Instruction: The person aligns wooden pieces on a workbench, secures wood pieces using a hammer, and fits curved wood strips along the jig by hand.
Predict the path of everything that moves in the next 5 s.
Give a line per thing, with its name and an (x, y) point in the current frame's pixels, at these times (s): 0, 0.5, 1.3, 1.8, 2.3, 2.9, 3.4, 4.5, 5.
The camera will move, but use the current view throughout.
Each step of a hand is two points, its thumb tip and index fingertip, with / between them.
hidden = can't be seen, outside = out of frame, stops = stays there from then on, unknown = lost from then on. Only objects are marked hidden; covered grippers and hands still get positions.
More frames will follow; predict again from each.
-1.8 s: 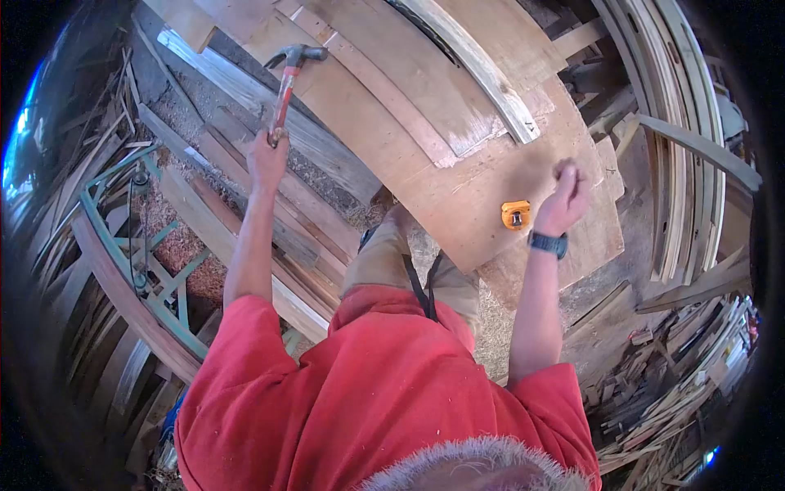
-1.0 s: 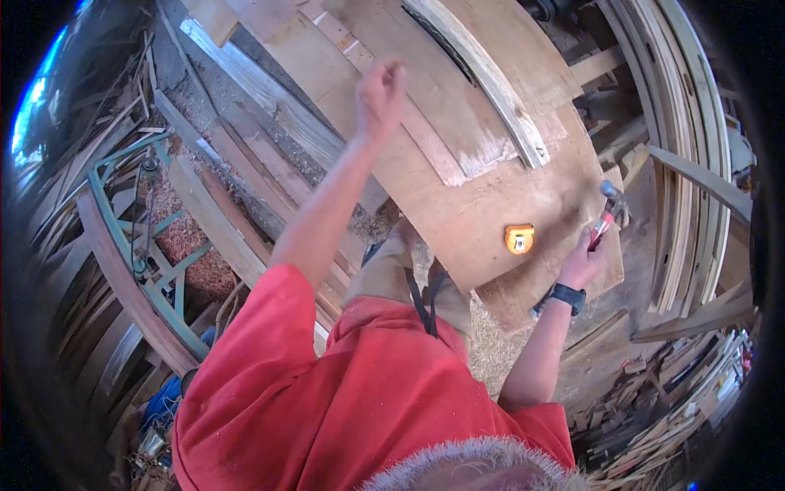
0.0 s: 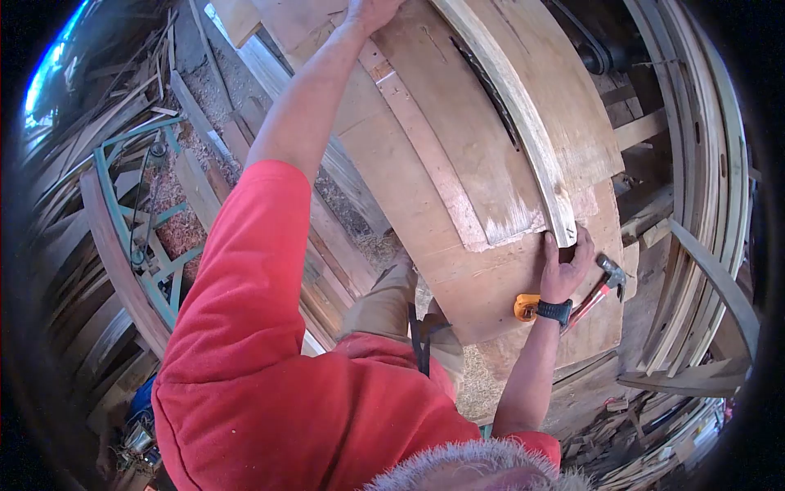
pale curved wood strip: (513, 96) (510, 88) (512, 87) (524, 110) (529, 119) (529, 118) (532, 126) (507, 81) (512, 94)
left hand: outside outside outside outside outside outside outside (582, 182)/(581, 172) (593, 165)/(588, 158)

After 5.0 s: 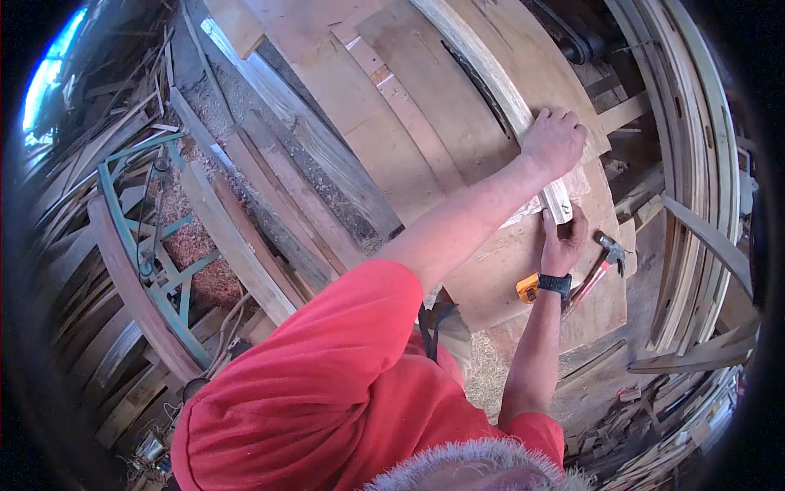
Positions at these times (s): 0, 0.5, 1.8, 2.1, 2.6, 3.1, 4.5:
pale curved wood strip: (500, 88) (508, 96) (521, 116) (522, 116) (523, 116) (523, 118) (514, 108)
left hand: (580, 145)/(574, 139) (592, 176)/(591, 170) (522, 201)/(529, 194) (523, 202)/(532, 191) (521, 201)/(529, 190) (507, 208)/(517, 197) (578, 152)/(575, 140)

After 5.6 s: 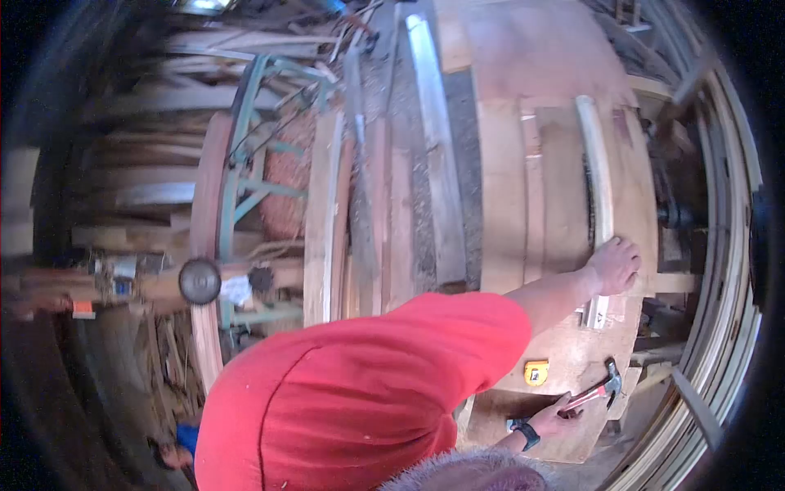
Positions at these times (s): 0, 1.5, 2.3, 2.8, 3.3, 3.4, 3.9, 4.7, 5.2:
claw hammer with red handle: (581, 398) (584, 385) (598, 364) (608, 379) (589, 354) (605, 355) (599, 367) (588, 379) (579, 384)
pale curved wood strip: (601, 196) (602, 220) (601, 225) (597, 227) (598, 226) (600, 223) (598, 225) (602, 206) (604, 201)
left hand: (633, 276)/(632, 264) (639, 277)/(637, 270) (636, 277)/(636, 269) (637, 276)/(636, 269) (637, 276)/(637, 267) (637, 275)/(637, 266) (636, 274)/(637, 267) (636, 274)/(635, 267) (558, 186)/(560, 175)
right hand: (573, 394)/(582, 405) (566, 391)/(574, 390) (583, 374)/(610, 368) (592, 380)/(617, 378) (579, 369)/(600, 357) (590, 366)/(613, 355) (590, 374)/(614, 368) (583, 380)/(599, 385) (580, 310)/(600, 314)

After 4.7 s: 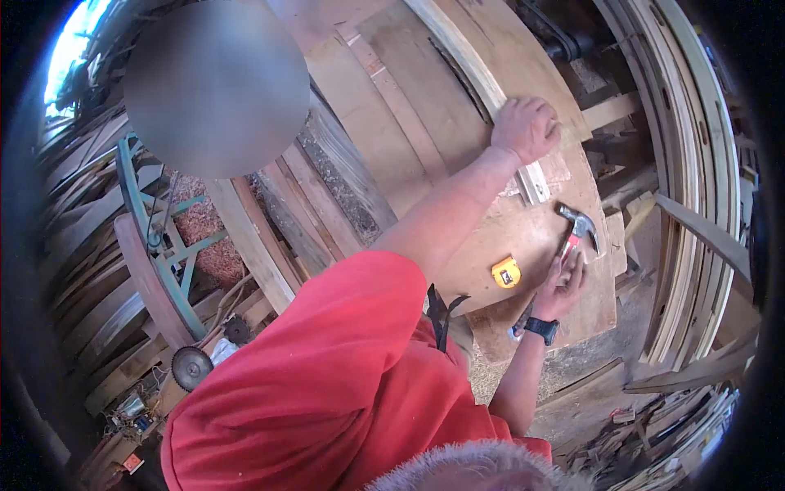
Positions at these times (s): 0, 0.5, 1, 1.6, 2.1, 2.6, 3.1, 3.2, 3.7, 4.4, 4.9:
pale curved wood strip: (478, 76) (449, 163) stops
left hand: (555, 125)/(550, 119) (413, 85)/(409, 74) (355, 243)/(348, 232) (343, 324)/(347, 322) (333, 320)/(339, 318) (165, 442)/(163, 437) (134, 470)/(133, 473) (131, 471)/(130, 474) (121, 458)/(122, 461) (124, 461)/(123, 463) (127, 462)/(123, 465)
right hand: (560, 259)/(581, 255) (514, 193)/(539, 185) (520, 192)/(551, 187) (521, 192)/(553, 181) (407, 182)/(425, 159) (228, 212)/(216, 196) (135, 408)/(124, 414) (129, 397)/(118, 400) (86, 380)/(83, 382) (84, 430)/(81, 430) (93, 455)/(89, 457)

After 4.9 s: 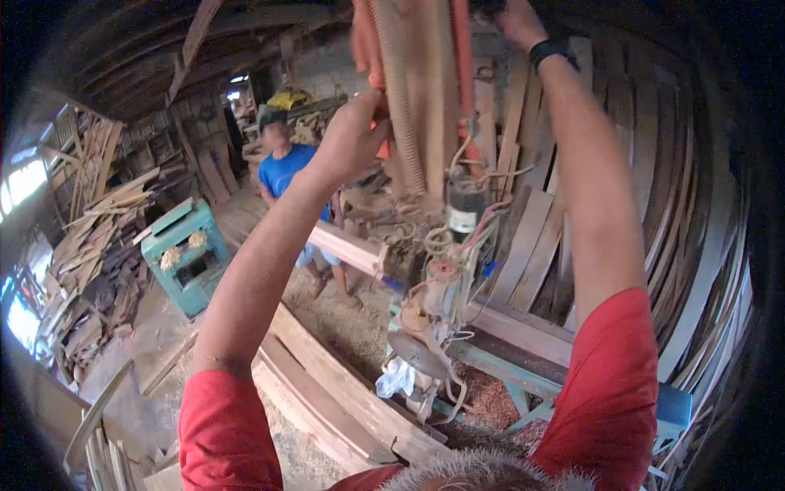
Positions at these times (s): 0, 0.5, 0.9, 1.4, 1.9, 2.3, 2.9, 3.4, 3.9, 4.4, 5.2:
left hand: (384, 123)/(390, 93) (392, 117)/(390, 107) (394, 124)/(391, 116) (394, 120)/(388, 103) (390, 137)/(379, 118) (277, 303)/(269, 284) outside outside outside outside unknown
right hand: (492, 4)/outside outside/(469, 1) (471, 15)/(477, 19) (473, 95)/(481, 96) (425, 442)/(429, 450) (427, 482)/(437, 482) (369, 437)/(372, 439) (283, 435)/(285, 433) (223, 423)/(225, 421) (182, 490)/(175, 487) outside

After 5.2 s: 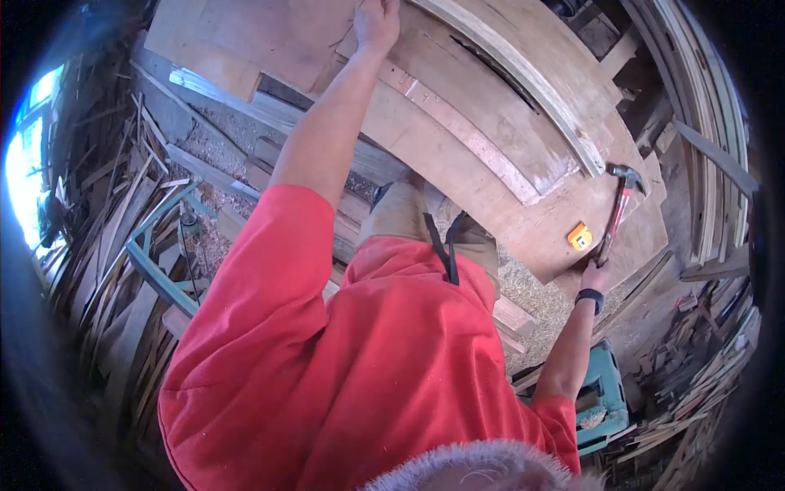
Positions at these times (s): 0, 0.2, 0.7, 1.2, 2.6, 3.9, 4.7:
claw hammer with red handle: (617, 214) (618, 211) (618, 212) (618, 211) (589, 148) (583, 142) (558, 82)
right hand: (593, 257)/(600, 258) (593, 256)/(599, 258) (592, 257)/(599, 255) (595, 254)/(602, 256) (566, 201)/(565, 207) (564, 188)/(573, 176) (573, 123)/(577, 103)

